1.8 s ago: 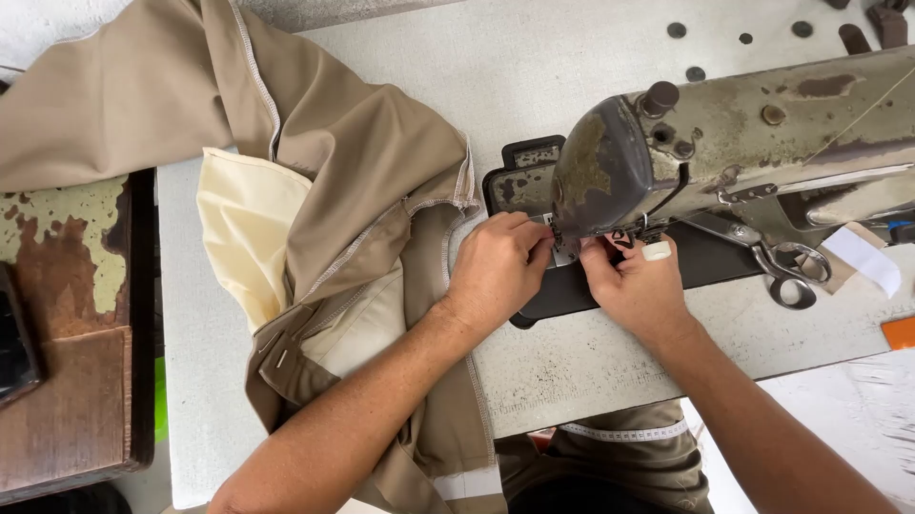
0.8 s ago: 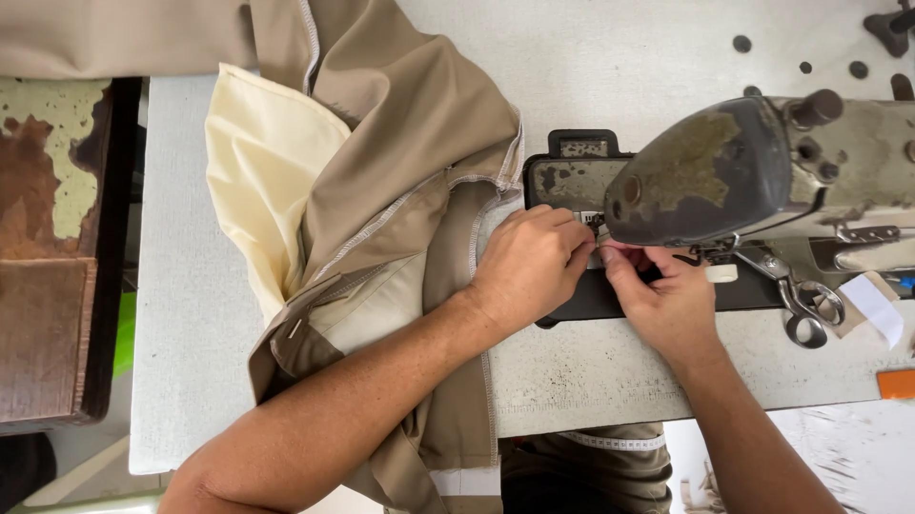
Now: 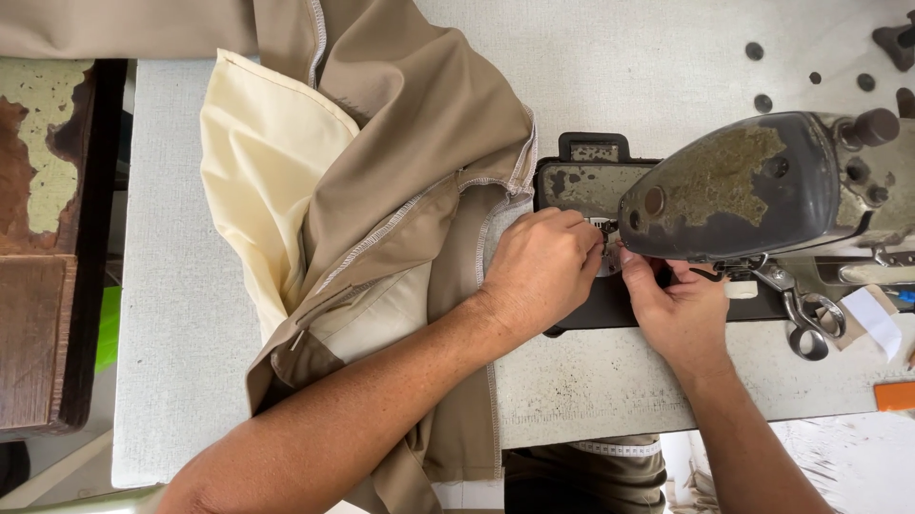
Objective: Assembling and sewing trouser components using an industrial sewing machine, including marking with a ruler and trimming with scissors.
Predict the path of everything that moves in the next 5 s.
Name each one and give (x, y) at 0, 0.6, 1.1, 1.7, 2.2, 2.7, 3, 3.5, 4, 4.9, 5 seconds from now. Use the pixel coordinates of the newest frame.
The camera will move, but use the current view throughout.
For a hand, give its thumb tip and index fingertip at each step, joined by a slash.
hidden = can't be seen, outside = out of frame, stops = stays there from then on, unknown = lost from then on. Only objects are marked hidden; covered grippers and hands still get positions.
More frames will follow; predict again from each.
khaki trousers: (372, 197) (372, 197) (372, 197) (372, 197) (372, 197) (372, 197) (372, 197) (372, 197) (410, 195) (545, 141) (546, 144)
left hand: (594, 247)/(590, 247) (594, 247)/(588, 249) (596, 247)/(592, 247) (600, 247)/(599, 244) (604, 247)/(603, 243) (608, 246)/(607, 242) (622, 252)/(628, 245) (620, 285)/(619, 273) (516, 298)/(516, 243) (496, 282)/(528, 259) (529, 278)/(521, 270)
right hand: (632, 251)/(627, 239) (634, 259)/(629, 247) (634, 259)/(631, 245) (639, 248)/(633, 238) (643, 260)/(641, 271) (632, 246)/(634, 257) (636, 246)/(634, 251) (681, 242)/(671, 227) outside/(506, 485) (626, 430)/(623, 409) (628, 434)/(625, 415)

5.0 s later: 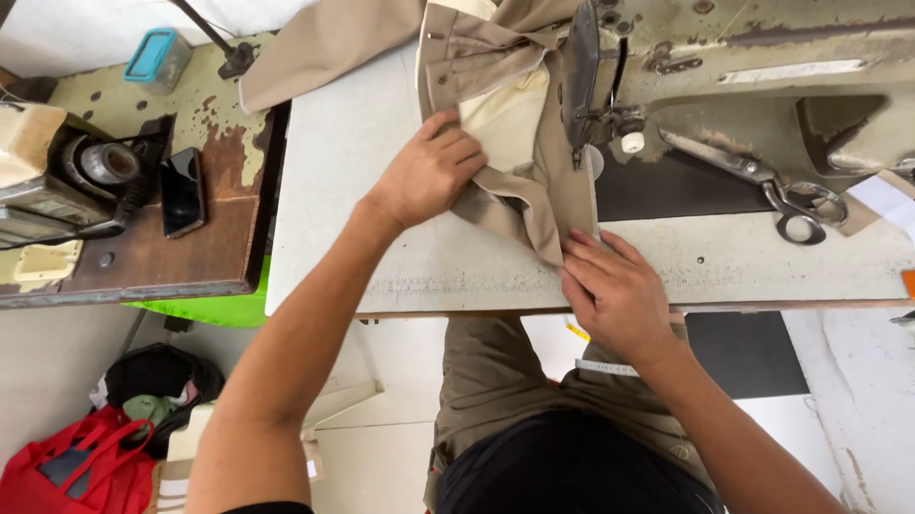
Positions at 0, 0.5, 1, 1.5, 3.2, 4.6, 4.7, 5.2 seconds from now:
khaki trousers: (493, 83) (476, 119) (471, 124) (431, 117) (407, 131) (410, 143) (410, 144) (402, 139)
yellow marking pen: hidden hidden hidden hidden hidden hidden (719, 329) (594, 353)
left hand: (477, 164)/(479, 166) (382, 207)/(348, 207) (436, 215)/(457, 200) (531, 59)/(527, 81) (457, 268)/(447, 256) (494, 252)/(477, 176) stops
right hand: (557, 272)/(554, 258) (562, 286)/(561, 278) (541, 243)/(538, 225) (450, 317)/(435, 269) (744, 449)/(758, 455) (768, 321)/(774, 313) (692, 342)/(703, 333) (571, 381)/(546, 330)

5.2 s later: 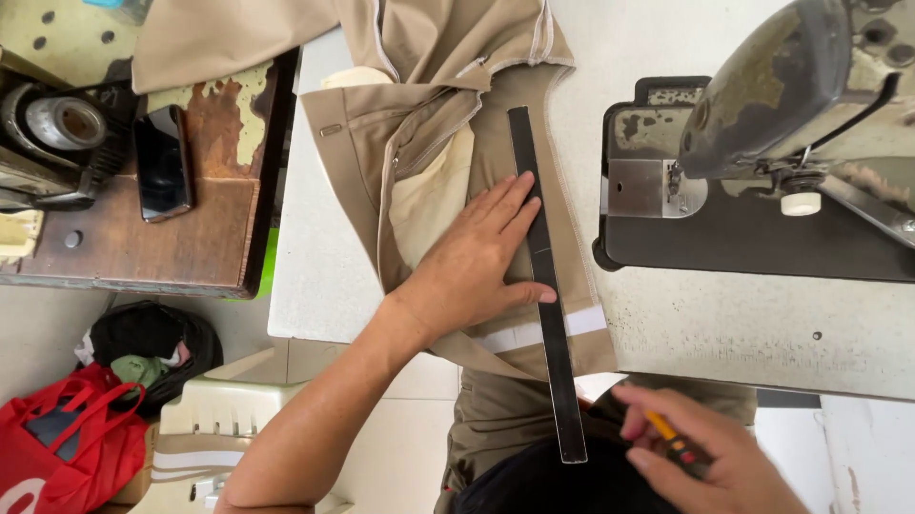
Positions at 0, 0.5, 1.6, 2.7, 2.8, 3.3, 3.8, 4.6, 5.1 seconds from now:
khaki trousers: (450, 136) (455, 153) (449, 142) (440, 172) (464, 174) (467, 221) (411, 254) (370, 324) (523, 268)
long black ruler: (546, 283) (542, 277) (545, 282) outside outside hidden hidden hidden hidden
yellow marking pen: (669, 435) (613, 430) (560, 160) outside outside hidden hidden hidden hidden
left hand: (553, 300)/(537, 199) (552, 301)/(537, 203) (552, 304)/(533, 201) (494, 96)/(473, 80) (485, 109)/(467, 105) (503, 181)/(500, 159) (435, 207)/(447, 186) (392, 87)/(400, 80) (644, 178)/(641, 161)
right hand: (637, 464)/(609, 393) (577, 431)/(568, 406) (533, 155)/(529, 146) outside outside outside (510, 227)/(512, 186) (445, 271)/(429, 277) (633, 291)/(656, 228)

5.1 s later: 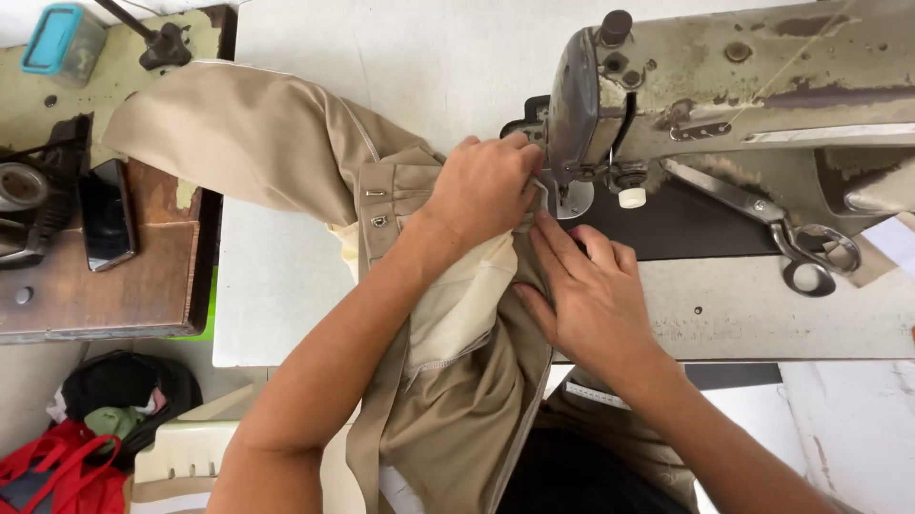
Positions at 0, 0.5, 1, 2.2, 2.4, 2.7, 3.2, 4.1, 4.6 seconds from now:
khaki trousers: (429, 278) (447, 265) (462, 258) (455, 254) (456, 253) (451, 276) (467, 314) (472, 296) (463, 293)
left hand: (533, 187)/(527, 173) (548, 166)/(538, 155) (541, 159)/(545, 149) (530, 153)/(530, 157) (536, 154)/(542, 143) (432, 207)/(414, 188) (353, 298)/(368, 270) (342, 329)/(364, 315) (520, 292)/(486, 296)
right hand: (521, 289)/(533, 231) (538, 277)/(556, 219) (585, 200)/(613, 178) unknown

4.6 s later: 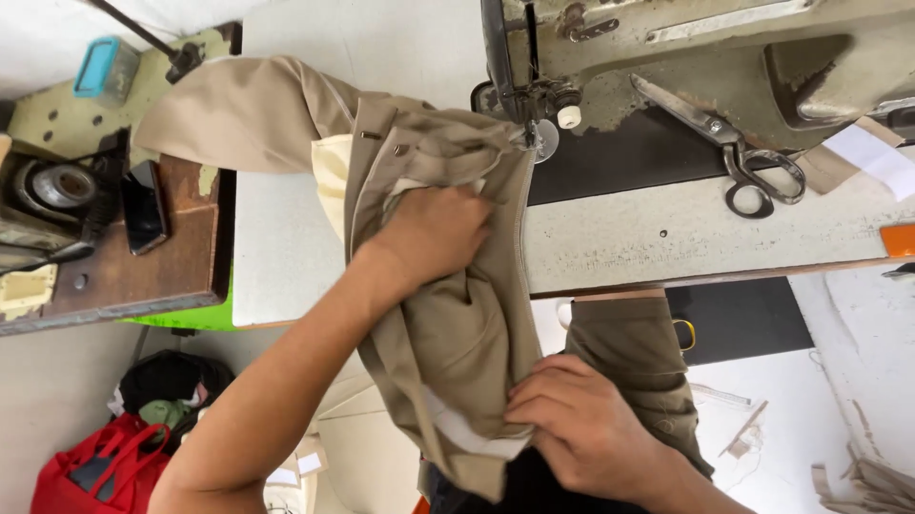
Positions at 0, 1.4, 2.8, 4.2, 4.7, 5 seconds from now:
khaki trousers: (436, 228) (431, 227) (448, 213) (444, 169) (444, 214) (443, 209)
left hand: (495, 232)/(469, 243) (530, 294)/(528, 305) (529, 211)/(531, 207) (413, 254)/(458, 235) (515, 437)/(462, 380) (553, 238)/(545, 189)
right hand: (534, 413)/(515, 422) (539, 253)/(537, 250) (573, 247)/(555, 244) (571, 245)/(544, 236) (587, 302)/(562, 293) (608, 305)/(579, 294)

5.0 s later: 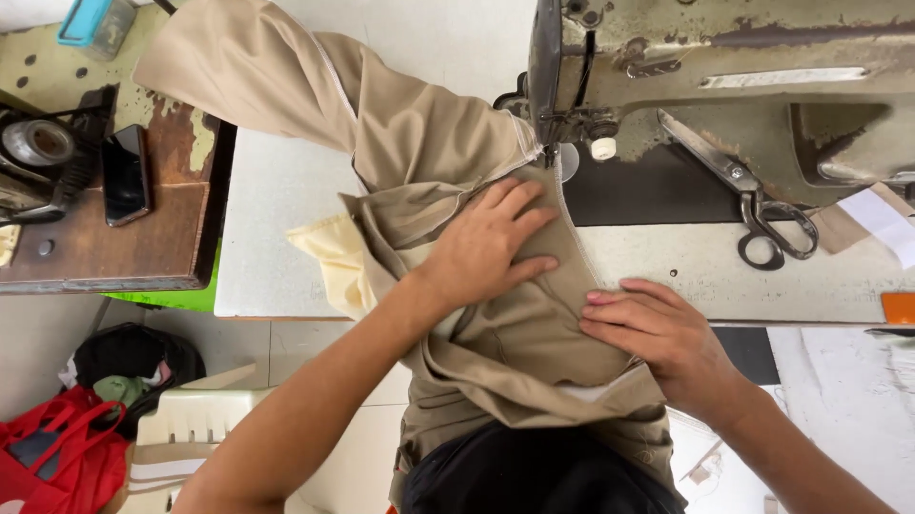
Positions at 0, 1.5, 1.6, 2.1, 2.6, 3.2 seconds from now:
khaki trousers: (450, 221) (454, 153) (455, 151) (461, 181) (454, 154) (457, 136)
left hand: (558, 266)/(556, 214) (534, 189)/(541, 131) (530, 188)/(538, 135) (504, 385)/(481, 360) (540, 292)/(522, 209) (537, 247)/(514, 161)
right hand: (609, 344)/(580, 327) (594, 304)/(541, 255) (576, 314)/(539, 253) (595, 325)/(560, 311) (588, 327)/(561, 303) (580, 286)/(559, 256)

